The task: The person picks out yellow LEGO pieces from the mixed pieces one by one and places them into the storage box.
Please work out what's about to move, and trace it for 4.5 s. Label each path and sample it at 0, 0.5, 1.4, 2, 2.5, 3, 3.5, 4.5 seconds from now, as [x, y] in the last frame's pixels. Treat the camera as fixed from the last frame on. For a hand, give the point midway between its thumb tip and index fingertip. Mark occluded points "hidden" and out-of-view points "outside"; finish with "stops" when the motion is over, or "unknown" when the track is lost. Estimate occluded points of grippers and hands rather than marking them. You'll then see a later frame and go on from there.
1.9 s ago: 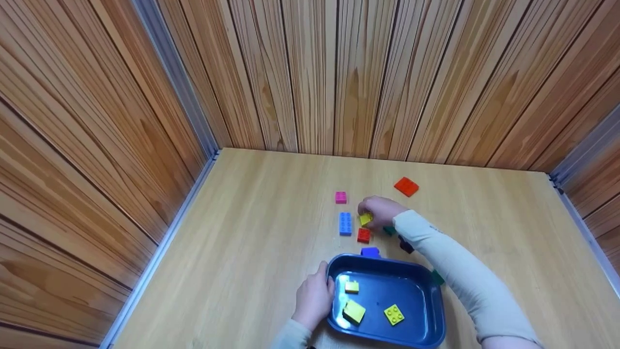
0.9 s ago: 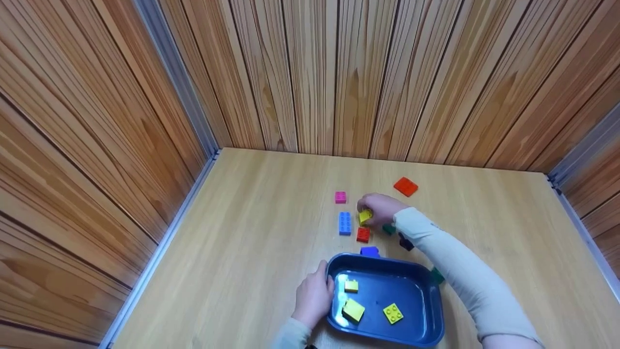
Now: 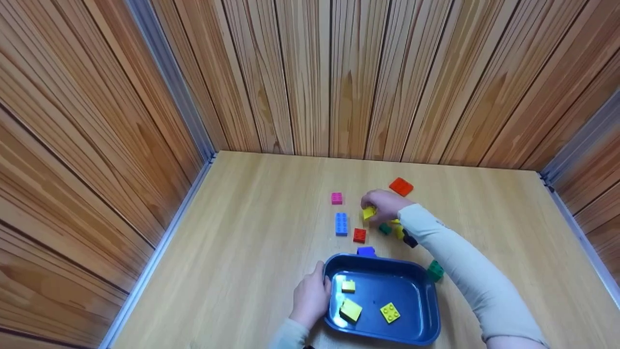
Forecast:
yellow square LEGO brick: [368, 212] [371, 210] [376, 218] [374, 223] [375, 229] [373, 243] [369, 264] [369, 294]
right hand: [369, 216] [372, 215] [376, 222] [374, 228] [376, 234] [374, 248] [370, 270] [367, 299]

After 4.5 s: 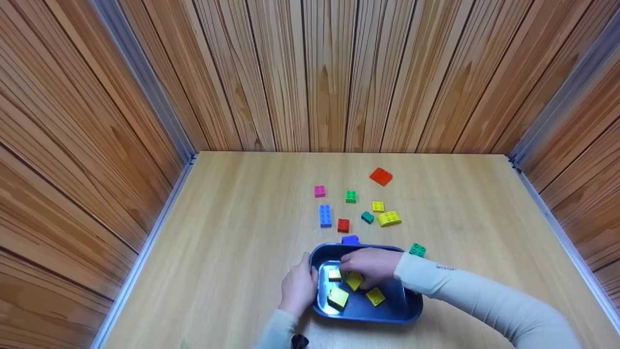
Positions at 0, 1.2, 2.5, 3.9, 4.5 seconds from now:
right hand: [352, 285] [352, 287] [364, 222] [380, 194] [375, 204]

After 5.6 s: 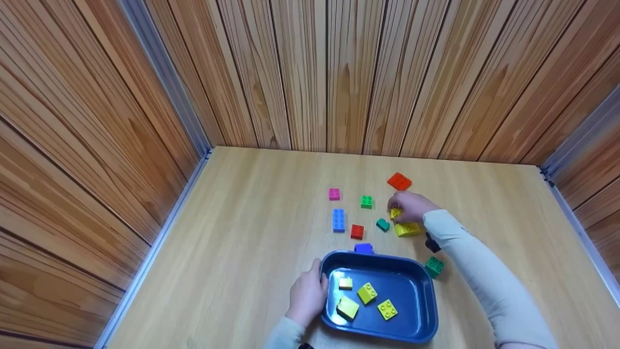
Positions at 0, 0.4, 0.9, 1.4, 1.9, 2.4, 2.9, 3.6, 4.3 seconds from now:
small yellow square LEGO brick: [395, 212] [402, 210] [410, 208] [415, 211] [410, 222] [397, 242] [390, 264] [388, 288] [388, 294]
right hand: [395, 217] [400, 213] [410, 210] [413, 214] [408, 226] [392, 247] [386, 269] [384, 293] [383, 298]

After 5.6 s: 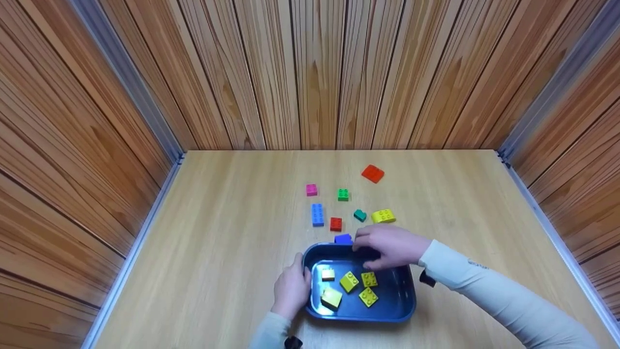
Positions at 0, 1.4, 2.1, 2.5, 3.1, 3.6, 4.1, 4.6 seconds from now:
right hand: [361, 260] [402, 199] [396, 202] [387, 209] [382, 221] stops

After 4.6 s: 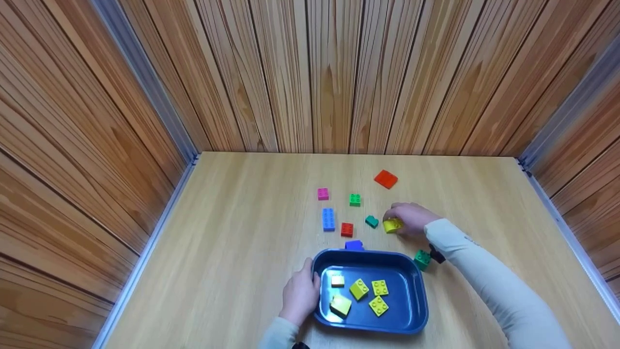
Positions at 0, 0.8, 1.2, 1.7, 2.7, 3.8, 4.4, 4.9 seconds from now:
large yellow rounded LEGO brick: [392, 225] [398, 213] [399, 211] [398, 212] [376, 248] [371, 302] [368, 314] [365, 315]
right hand: [394, 228] [400, 218] [401, 214] [398, 217] [376, 253] [370, 307] [367, 317] [363, 318]

